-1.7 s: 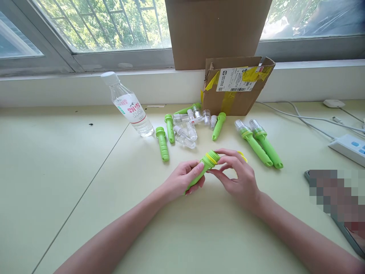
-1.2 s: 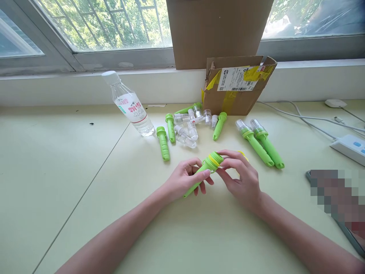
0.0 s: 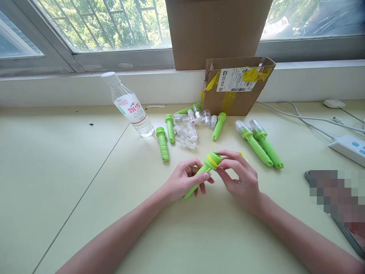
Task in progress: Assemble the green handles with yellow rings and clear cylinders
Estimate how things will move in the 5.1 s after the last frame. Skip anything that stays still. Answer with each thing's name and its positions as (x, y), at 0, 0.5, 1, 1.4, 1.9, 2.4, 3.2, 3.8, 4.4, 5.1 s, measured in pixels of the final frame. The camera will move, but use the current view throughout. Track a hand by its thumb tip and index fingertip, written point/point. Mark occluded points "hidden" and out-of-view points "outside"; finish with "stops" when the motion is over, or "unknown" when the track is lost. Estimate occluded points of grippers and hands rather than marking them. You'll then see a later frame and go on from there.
left hand: (213, 174)/(207, 175) (208, 166)/(213, 176) (211, 170)/(207, 172) (209, 167)/(214, 175) (212, 175)/(203, 171) (212, 171)/(214, 175) (212, 171)/(212, 172) (207, 165)/(212, 172) (214, 175)/(213, 173) (213, 173)/(208, 173)

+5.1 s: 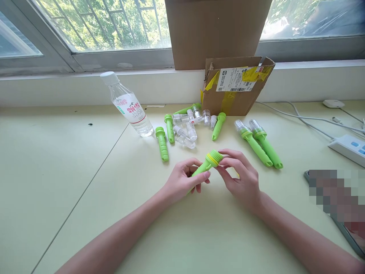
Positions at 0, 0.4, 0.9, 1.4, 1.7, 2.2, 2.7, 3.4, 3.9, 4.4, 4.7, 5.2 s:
yellow ring: (213, 160) (212, 159) (210, 159) (212, 161) (211, 160) (210, 160) (210, 161) (211, 162) (210, 161) (207, 157) (203, 155) (203, 153)
left hand: (212, 173)/(207, 174) (207, 167)/(214, 173) (211, 172)/(204, 172) (209, 168)/(214, 173) (208, 167)/(210, 176) (210, 169)/(209, 172) (204, 165)/(212, 176) (203, 164)/(213, 176) (205, 164)/(211, 179) (203, 162)/(208, 171) (205, 165)/(207, 165) (205, 165)/(204, 160)
right hand: (220, 166)/(218, 165) (221, 165)/(218, 163) (220, 168)/(215, 166) (219, 167)/(217, 165) (219, 166)/(216, 165) (220, 167)/(217, 165) (217, 168)/(216, 167) (217, 167)/(217, 168) (214, 168)/(216, 160) (214, 170)/(231, 142) (214, 170)/(231, 142) (214, 168)/(228, 140)

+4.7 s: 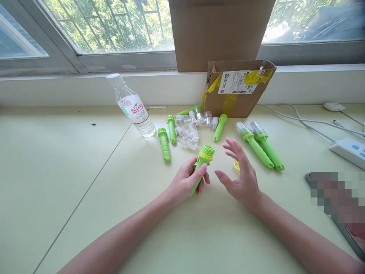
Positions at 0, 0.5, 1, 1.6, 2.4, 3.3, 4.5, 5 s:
green handle: (201, 167) (201, 166) (198, 164) (190, 159) (189, 155) (193, 157) (201, 162) (201, 165)
yellow ring: (206, 156) (206, 153) (202, 151) (191, 145) (190, 144) (196, 145) (206, 155) (205, 159)
small white and clear insert: hidden hidden hidden hidden hidden (205, 125) (213, 141) (211, 141)
left hand: (208, 165)/(210, 166) (208, 165)/(207, 160) (206, 164)/(202, 156) (198, 158)/(190, 150) (196, 158)/(188, 150) (200, 160)/(193, 149) (204, 165)/(201, 154) (207, 169)/(206, 172)
right hand: (217, 170)/(234, 143) (217, 168)/(231, 141) (244, 139)/(231, 130) (209, 125)/(199, 126) (202, 127)/(195, 123) (211, 117)/(210, 114) (215, 135)/(212, 130) (210, 139)/(210, 131)

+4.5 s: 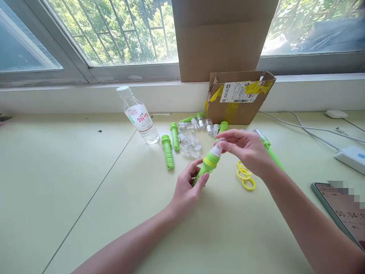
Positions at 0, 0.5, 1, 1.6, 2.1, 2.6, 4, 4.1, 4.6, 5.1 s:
green handle: (205, 170) (206, 173) (197, 170) (193, 166) (193, 166) (192, 166) (198, 167) (199, 166) (207, 173) (209, 173)
yellow ring: (210, 163) (209, 167) (196, 165) (191, 162) (191, 161) (191, 162) (197, 160) (199, 159) (213, 165) (214, 167)
small white and clear insert: (217, 150) (216, 151) (194, 147) (186, 144) (186, 144) (186, 144) (196, 141) (197, 140) (222, 148) (223, 150)
clear ribbed cylinder: hidden hidden hidden hidden hidden hidden (221, 152) (222, 150) (239, 139) (244, 135)
left hand: (208, 174)/(205, 161) (212, 177)/(210, 180) (207, 172)/(205, 165) (204, 167)/(203, 168) (204, 167)/(203, 171) (203, 167)/(201, 168) (209, 171)/(206, 169) (210, 171)/(206, 169) (215, 179)/(210, 181) (216, 180)/(211, 182)
right hand: (219, 144)/(216, 139) (215, 150)/(215, 141) (202, 157)/(199, 140) (200, 167)/(191, 160) (201, 167)/(194, 163) (205, 159)/(197, 156) (220, 140)/(217, 142) (224, 136)/(220, 141) (253, 120)/(244, 125) (263, 115)/(252, 118)

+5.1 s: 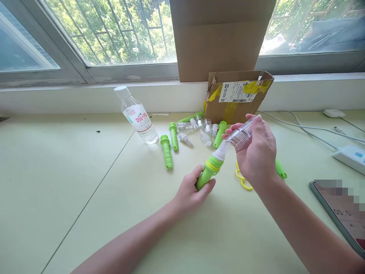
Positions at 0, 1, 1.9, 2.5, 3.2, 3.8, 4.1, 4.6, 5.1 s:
clear ribbed cylinder: (242, 135) (225, 151) (220, 150) (216, 148) (216, 148) (217, 146) (220, 150) (218, 147) (225, 155)
left hand: (214, 181)/(209, 182) (214, 182)/(212, 182) (213, 180)/(204, 184) (211, 178)/(204, 182) (211, 177)/(205, 181) (211, 176)/(202, 181) (212, 178)/(205, 182) (211, 176)/(204, 180) (215, 181)/(209, 182)
right hand: (261, 115)/(250, 118) (221, 136)/(224, 141) (228, 135)/(219, 139) (221, 136)/(218, 140) (224, 134)/(218, 141) (226, 134)/(213, 134) (220, 138)/(222, 144) (224, 134)/(212, 136) (218, 140)/(221, 147)

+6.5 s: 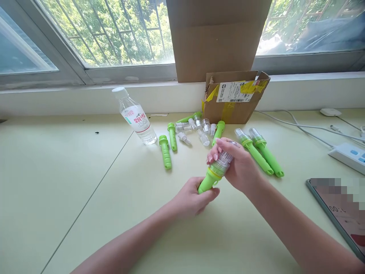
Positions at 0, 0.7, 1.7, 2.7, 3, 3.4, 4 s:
green handle: (208, 183) (212, 196) (210, 189) (203, 179) (204, 190) (202, 176) (196, 185)
yellow ring: (214, 174) (222, 181) (219, 179) (213, 173) (215, 179) (212, 171) (208, 177)
clear ribbed cylinder: (224, 160) (232, 164) (229, 166) (227, 164) (229, 167) (226, 164) (219, 169)
left hand: (221, 192)/(206, 198) (227, 209)/(208, 211) (209, 201)/(204, 202) (199, 189)/(194, 189) (210, 207)/(195, 201) (195, 180)/(194, 183) (201, 203)/(187, 197)
right hand: (219, 140)/(226, 155) (228, 135)/(239, 154) (226, 141)/(242, 156) (225, 142)/(235, 157) (227, 141)/(240, 160) (227, 144)/(235, 158) (217, 163)/(222, 171)

